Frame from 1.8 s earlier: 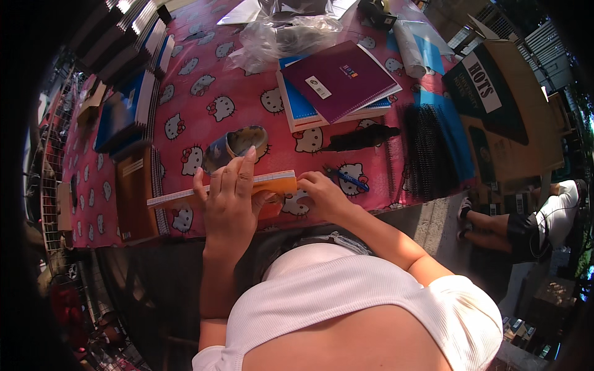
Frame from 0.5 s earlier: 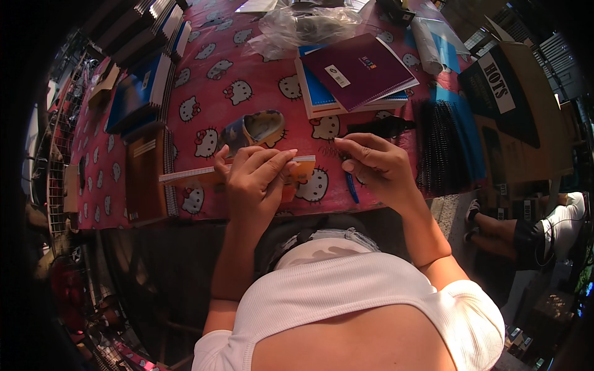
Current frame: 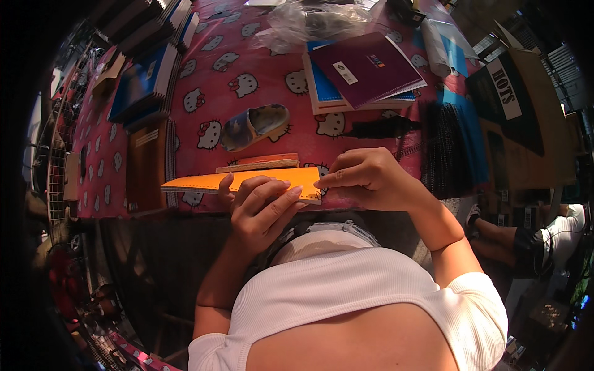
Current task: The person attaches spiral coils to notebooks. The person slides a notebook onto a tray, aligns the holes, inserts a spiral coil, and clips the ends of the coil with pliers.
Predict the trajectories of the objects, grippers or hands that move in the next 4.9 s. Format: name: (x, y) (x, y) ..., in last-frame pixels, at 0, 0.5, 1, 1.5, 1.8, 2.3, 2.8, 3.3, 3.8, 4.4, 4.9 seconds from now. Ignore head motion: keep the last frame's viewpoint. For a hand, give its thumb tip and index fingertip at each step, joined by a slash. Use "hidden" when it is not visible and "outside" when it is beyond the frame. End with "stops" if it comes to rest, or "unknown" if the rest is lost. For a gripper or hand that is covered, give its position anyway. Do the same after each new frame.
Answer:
orange notebook: (243, 181) (241, 175) (242, 165) (238, 167) (236, 171) (235, 178) (242, 171) (247, 166) (249, 171) (251, 167) (254, 168)
black spiral coil: (385, 165) (387, 156) (384, 151) (378, 148) (372, 146) (364, 151) (361, 156) (372, 162) (363, 151) (332, 147) (320, 152)
small blue and white slipper: (254, 127) (254, 127) (254, 127) (254, 127) (254, 127) (252, 125) (324, 127) (303, 123) (299, 107) (268, 124) (254, 129)
left hand: (299, 206)/(298, 191) (304, 179)/(297, 166) (297, 163)/(291, 148) (295, 167)/(292, 153) (298, 167)/(293, 154) (304, 174)/(292, 158) (300, 164)/(284, 154) (284, 163)/(260, 142) (257, 167)/(237, 153) (253, 165)/(228, 153) (233, 169)/(209, 158)
right hand: (334, 191)/(320, 183) (336, 175)/(326, 164) (334, 153)/(326, 140) (337, 156)/(323, 143) (326, 157)/(321, 147) (283, 123)/(282, 109) (331, 132)/(314, 107) (322, 134)/(305, 112) (319, 133)/(300, 114) (293, 137)/(275, 116) (277, 140)/(258, 119)

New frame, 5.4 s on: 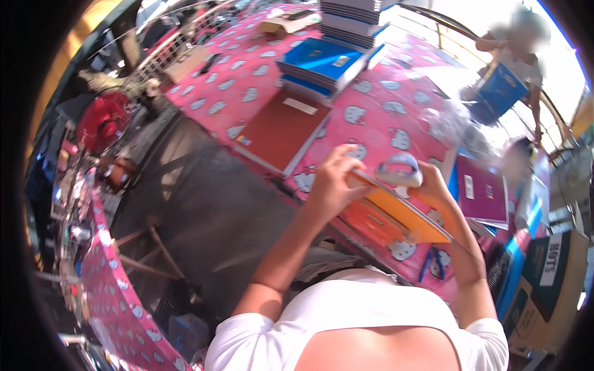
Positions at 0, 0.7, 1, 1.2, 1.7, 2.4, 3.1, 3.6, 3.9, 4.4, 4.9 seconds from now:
orange notebook: (399, 211) (392, 207) (395, 205) (389, 215) (409, 206) (436, 226) (278, 125) (293, 125) stops
purple notebook: (481, 191) (481, 191) (481, 191) (481, 191) (481, 191) (481, 191) (481, 191) (485, 194) (454, 193) (428, 233) (407, 209)
black spiral coil: (434, 225) (419, 209) (416, 194) (409, 204) (449, 179) (462, 213) (264, 104) (309, 111) (309, 111) hidden hidden
small blue and white slipper: (398, 172) (387, 152) (387, 166) (391, 175) stops
blue-handled pliers: (432, 262) (432, 262) (432, 262) (432, 262) (460, 273) (409, 241) (442, 258) stops
left hand: (372, 188)/(362, 166) (343, 170)/(341, 154) (346, 165)/(346, 158) (349, 169)/(350, 157) (384, 170)/(379, 159) (410, 207)/(418, 203) (234, 122)/(231, 128) (291, 122)/(275, 109) (427, 199)/(441, 177) (368, 211)/(361, 196) (330, 168)/(323, 156)
right hand: (410, 191)/(401, 170) (392, 177)/(385, 156) (402, 187)/(407, 160) (425, 234)/(440, 220) (446, 271)/(461, 266) (412, 251)/(406, 234) (459, 230)/(478, 215) (469, 219)/(472, 212) (447, 213)/(453, 197) (436, 231)/(453, 218) (430, 230)/(435, 221)

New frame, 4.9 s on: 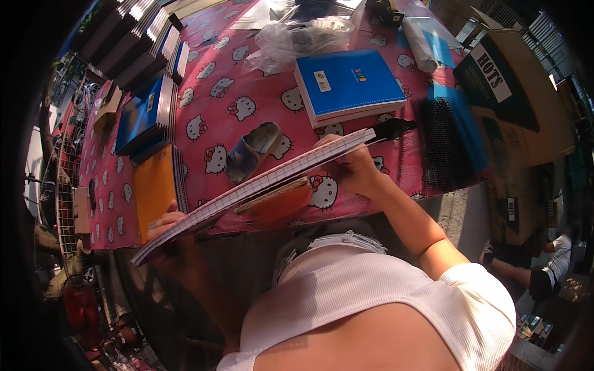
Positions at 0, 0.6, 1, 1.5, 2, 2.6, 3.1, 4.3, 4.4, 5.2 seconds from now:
purple notebook: (255, 188) (268, 181) (270, 186) (257, 181) (254, 175) (270, 200) (267, 200) (256, 182) (256, 182) (248, 187)
black spiral coil: hidden hidden hidden hidden (419, 151) (383, 162) (380, 152) (375, 162) (377, 160) (375, 172)
small blue and white slipper: (253, 151) (253, 151) (253, 151) (253, 151) (253, 151) (253, 151) (253, 151) (253, 151) (253, 151) (352, 103)
left hand: (175, 224)/(166, 218) (208, 212)/(196, 203) (243, 206)/(212, 195) (307, 181)/(293, 151) (311, 158)/(300, 142) (317, 224)/(321, 210) (319, 220)/(320, 207) (313, 183)/(311, 167) (313, 183)/(311, 167) (320, 180)/(303, 173)
right hand: (317, 166)/(311, 157) (317, 172)/(313, 160) (321, 182)/(324, 157) (319, 190)/(318, 174) (416, 127)/(420, 123) (358, 195)/(344, 187) (345, 207)/(336, 204) (344, 172)/(336, 162) (343, 171)/(335, 161) (332, 137)/(310, 115)

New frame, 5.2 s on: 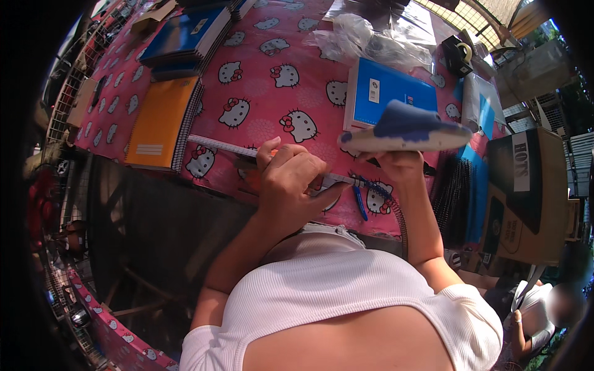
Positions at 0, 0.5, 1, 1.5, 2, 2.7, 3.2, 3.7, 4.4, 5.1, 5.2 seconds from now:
purple notebook: (269, 159) (278, 161) (275, 162) (274, 167) (274, 164) (274, 162) (284, 165) (276, 158) (269, 162) (318, 151) (327, 143)
black spiral coil: (394, 204) (402, 212) (407, 201) (390, 190) (380, 189) (355, 170) (323, 160) (296, 154) (277, 156) (327, 129) (334, 132)
small blue and white slipper: (405, 130) (399, 159) (364, 151) (357, 136) (362, 129) (343, 108) (352, 96) (309, 101) (299, 125) (285, 116) (285, 116)
blue-handled pliers: (367, 194) (367, 194) (367, 194) (367, 194) (367, 194) (367, 194) (367, 194) (367, 194) (367, 194) (309, 196) (304, 192)
left hand: (339, 185)/(328, 170) (337, 180)/(330, 154) (330, 180)/(323, 146) (306, 176)/(294, 159) (289, 166)/(278, 144) (269, 161)/(251, 142) (252, 153)/(234, 132) (232, 141)/(210, 115) (221, 149)/(217, 133) (282, 136)/(266, 127) (290, 141)/(276, 133)
right hand: (367, 150)/(357, 118) (376, 172)/(375, 137) (363, 174)/(360, 134) (353, 164)/(353, 127) (347, 161)/(338, 123) (323, 150)/(311, 116) (311, 146)/(296, 110) (288, 129)/(272, 98) (324, 150)/(329, 120) (296, 216)/(329, 182) (290, 210)/(322, 174)

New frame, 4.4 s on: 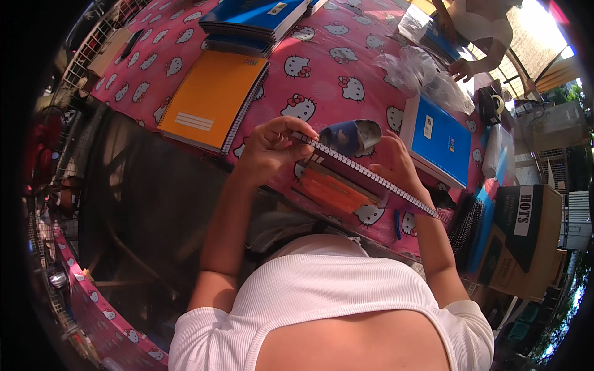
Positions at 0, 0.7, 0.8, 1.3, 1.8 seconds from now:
purple notebook: (360, 176) (419, 182) (428, 179) (423, 195) (207, 90)
black spiral coil: (369, 173) (429, 166) (435, 171) (436, 185) (201, 114)
small blue and white slipper: (350, 138) (374, 136) stops
left hand: (309, 150)/(310, 132) (390, 160)/(387, 150) (397, 167)/(398, 159) (395, 179)/(401, 175) (85, 35)/(108, 38)
right hand: (374, 169)/(385, 143) (386, 232)/(422, 209) (387, 227)/(424, 203) (414, 235)/(392, 221) (390, 215)/(408, 208)

